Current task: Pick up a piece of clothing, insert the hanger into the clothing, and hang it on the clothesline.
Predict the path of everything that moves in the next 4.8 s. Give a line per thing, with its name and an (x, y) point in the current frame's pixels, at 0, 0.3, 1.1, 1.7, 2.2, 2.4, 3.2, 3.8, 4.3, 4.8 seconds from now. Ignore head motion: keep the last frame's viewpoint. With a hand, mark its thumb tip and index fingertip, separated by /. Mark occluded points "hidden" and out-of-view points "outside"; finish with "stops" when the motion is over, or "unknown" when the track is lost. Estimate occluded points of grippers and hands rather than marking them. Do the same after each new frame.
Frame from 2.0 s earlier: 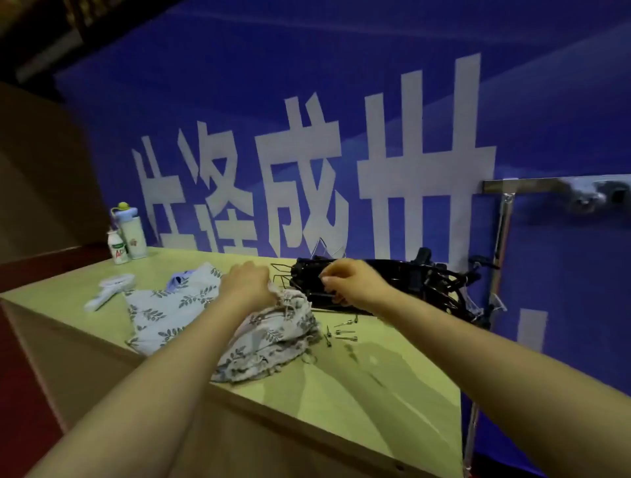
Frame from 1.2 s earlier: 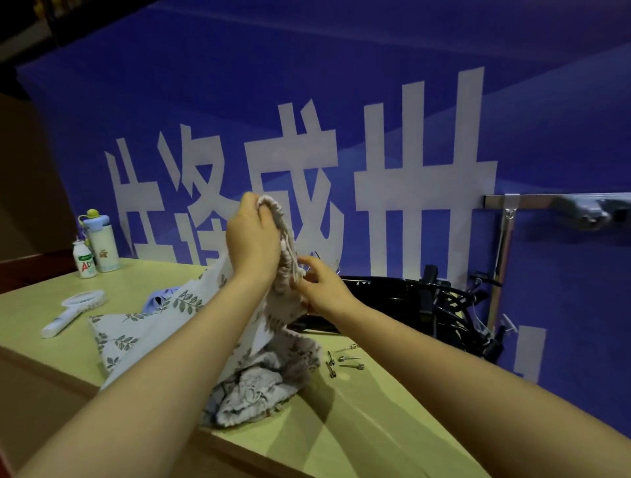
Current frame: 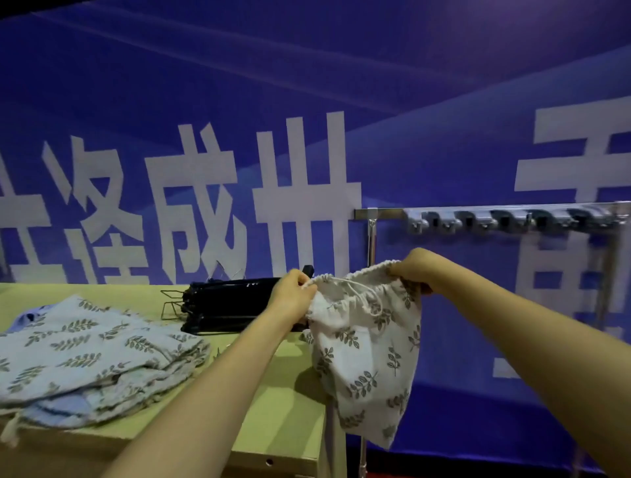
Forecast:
white leaf-print drawstring bag: (367, 350) (355, 363) (318, 390) (312, 396) (346, 382) (361, 373) (407, 389) (392, 409) (347, 416) (333, 385)
small metal inflation needle: hidden hidden (236, 350) (237, 350) (310, 293) (354, 297) hidden hidden hidden hidden
left hand: (314, 285)/(314, 287) (292, 335)/(326, 323) (272, 365)/(284, 362) (267, 368)/(276, 370) (303, 340)/(319, 309) (329, 328)/(336, 291) (365, 347)/(363, 297) (328, 360)/(323, 314) (300, 354)/(300, 318) (282, 344)/(283, 309)
right hand: (395, 273)/(408, 279) (360, 291)/(370, 290) (249, 350)/(247, 349) (247, 351)/(245, 352) (323, 292)/(322, 293) (361, 293)/(363, 292) (431, 343)/(432, 341) (392, 351)/(391, 351) (327, 288)/(330, 291) (292, 283)/(304, 289)

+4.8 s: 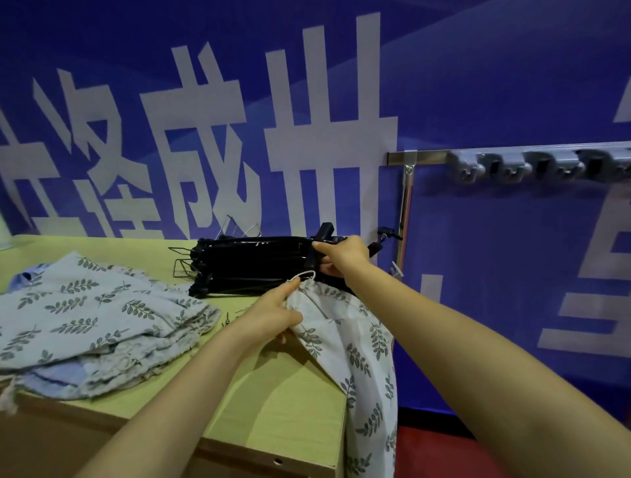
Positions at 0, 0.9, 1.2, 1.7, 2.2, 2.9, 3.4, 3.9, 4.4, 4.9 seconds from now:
white leaf-print drawstring bag: (357, 365) (356, 366) (356, 366) (346, 355) (327, 344) (356, 347) (402, 391) (423, 394) (400, 397) (391, 399)
black hand air pump: (266, 249) (261, 245) (253, 243) (234, 225) (243, 210) (271, 167) (486, 165) (532, 190) (458, 204) (409, 253)
left hand: (297, 315)/(298, 274) (293, 316)/(298, 277) (293, 311)/(308, 287) (295, 305)/(299, 279) (296, 303)/(305, 279) (306, 288)/(313, 260) (379, 311)/(383, 275) (393, 300)/(397, 260) (374, 312)/(375, 257) (382, 305)/(380, 248)
right hand: (310, 244)/(324, 251) (295, 242)/(298, 238) (280, 237)/(283, 219) (240, 232)/(261, 185) (243, 203)/(257, 193) (291, 156)/(301, 153) (538, 92)/(535, 99) (547, 112)/(544, 115) (477, 133)/(470, 136) (397, 207)/(399, 201)

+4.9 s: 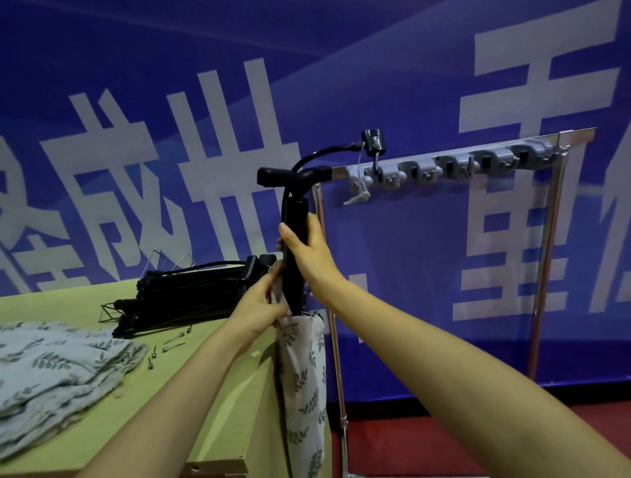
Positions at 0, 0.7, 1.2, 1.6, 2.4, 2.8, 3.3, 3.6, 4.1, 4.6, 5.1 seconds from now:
white leaf-print drawstring bag: (302, 389) (309, 382) (324, 355) (333, 354) (333, 366) (335, 351) (350, 354) (348, 354) (348, 341) (369, 332) (377, 315)
black hand air pump: (295, 261) (305, 257) (295, 261) (295, 276) (309, 280) (304, 273) (302, 269) (304, 265) (316, 291) (328, 363) (334, 330)
left hand: (287, 309)/(282, 260) (322, 272)/(311, 263) (310, 275)/(301, 261) (307, 287)/(304, 272) (321, 300)/(320, 284) (316, 286)/(292, 268) (307, 268)/(308, 264) (309, 265)/(312, 262) (320, 294)/(320, 288) (315, 315)/(313, 299) (346, 249)/(344, 262)
right hand: (280, 225)/(287, 218) (338, 289)/(342, 307) (358, 312)/(358, 315) (326, 289)/(325, 286) (330, 280)/(325, 282) (324, 258)/(317, 262) (340, 265)/(325, 266) (328, 255)/(324, 266) (346, 243)/(341, 244) (326, 245)/(320, 246) (352, 207)/(345, 210)

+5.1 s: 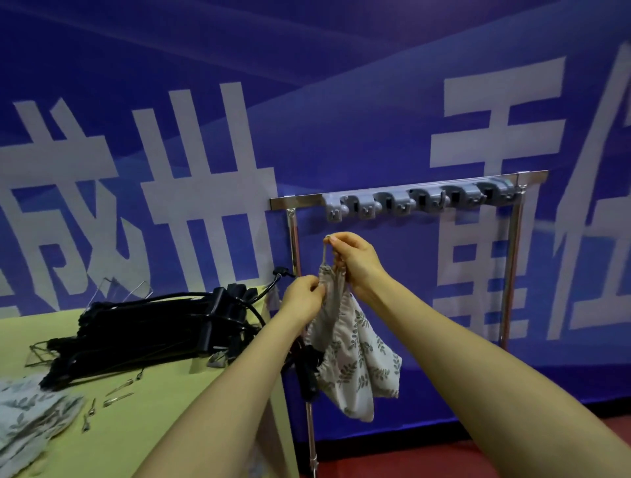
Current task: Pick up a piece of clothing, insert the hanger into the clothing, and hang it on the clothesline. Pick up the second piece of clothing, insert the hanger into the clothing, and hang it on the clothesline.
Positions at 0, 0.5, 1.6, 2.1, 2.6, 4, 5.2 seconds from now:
white leaf-print drawstring bag: (353, 350) (364, 305) (346, 314) (342, 310) stops
white leaf-print drawstring bag: (22, 409) (22, 409) (22, 409) (22, 409) outside (150, 323) (244, 435)
black hand air pump: (308, 370) (322, 313) (341, 310) stops
left hand: (323, 282)/(320, 296) (327, 231)/(330, 245) (319, 255)/(319, 267) (157, 320)/(161, 339) outside (198, 155)/(190, 163) (189, 410)/(208, 357)
right hand: (330, 239)/(323, 242) (335, 200)/(333, 204) (331, 220)/(329, 222) (177, 278)/(181, 297) (31, 369)/(56, 383) (235, 175)/(226, 215) (240, 329)/(251, 330)

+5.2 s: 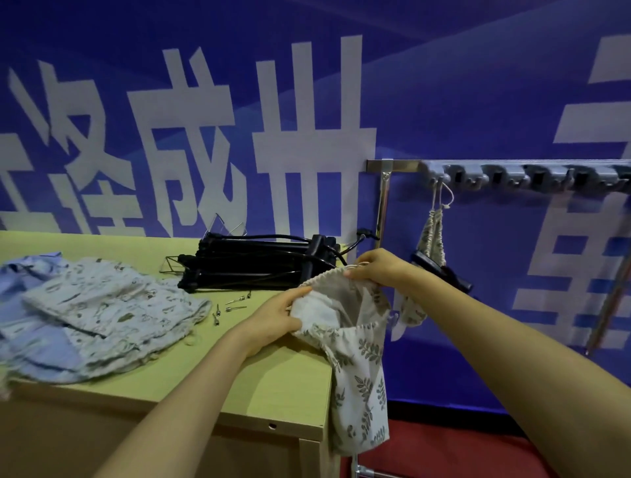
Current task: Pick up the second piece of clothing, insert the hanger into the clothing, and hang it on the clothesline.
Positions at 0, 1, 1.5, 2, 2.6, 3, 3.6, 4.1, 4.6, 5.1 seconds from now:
white leaf-print drawstring bag: (351, 355) (305, 364) (310, 355) (378, 346) (394, 373) (383, 367) (380, 365) (372, 362) (365, 365) (373, 354)
black hand air pump: (258, 259) (258, 259) (258, 259) (258, 259) (258, 259) (258, 259) (260, 261) (256, 259) (255, 260) (257, 217)
small metal inflation needle: (236, 307) (247, 271) (253, 252) (356, 298) hidden hidden hidden hidden hidden hidden
left hand: (297, 328)/(312, 290) (244, 346)/(259, 311) (252, 336)/(269, 302) (339, 299)/(352, 254) (339, 330)/(345, 288) (329, 327)/(335, 287) (319, 314)/(332, 302) (321, 313)/(332, 301) (322, 313)/(327, 304) (325, 309)/(333, 282)
right hand: (342, 272)/(348, 275) (239, 308)/(241, 306) (259, 258)/(258, 265) (364, 304)/(367, 312) (385, 320)/(385, 322) (348, 264)/(352, 272) (295, 278)/(302, 248) (287, 268)/(296, 249) (276, 265)/(286, 253) (290, 228)/(301, 221)

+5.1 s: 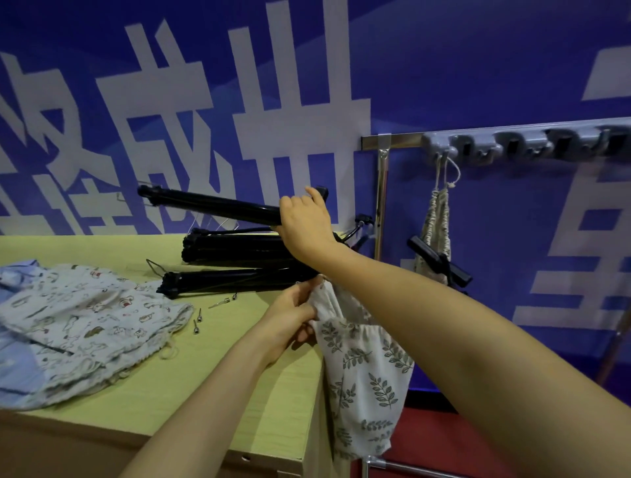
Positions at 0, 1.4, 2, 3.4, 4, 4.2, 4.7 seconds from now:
white leaf-print drawstring bag: (363, 370) (369, 352) (369, 345) (377, 350) (407, 339) (399, 345) (414, 340)
black hand air pump: (237, 210) (320, 248) (358, 211) (418, 211) (373, 225) (375, 240) (369, 236)
left hand: (315, 311)/(324, 279) (320, 243)/(325, 261) (339, 266)/(337, 261) (344, 289)/(345, 252) (378, 257)/(380, 222) (389, 254)/(385, 227) (390, 240)/(389, 226)
right hand: (272, 221)/(286, 211) (347, 254)/(345, 274) (389, 195)/(393, 205) (455, 145)/(458, 146) (371, 240)/(376, 230) (387, 246)/(370, 237) (419, 251)/(410, 256)

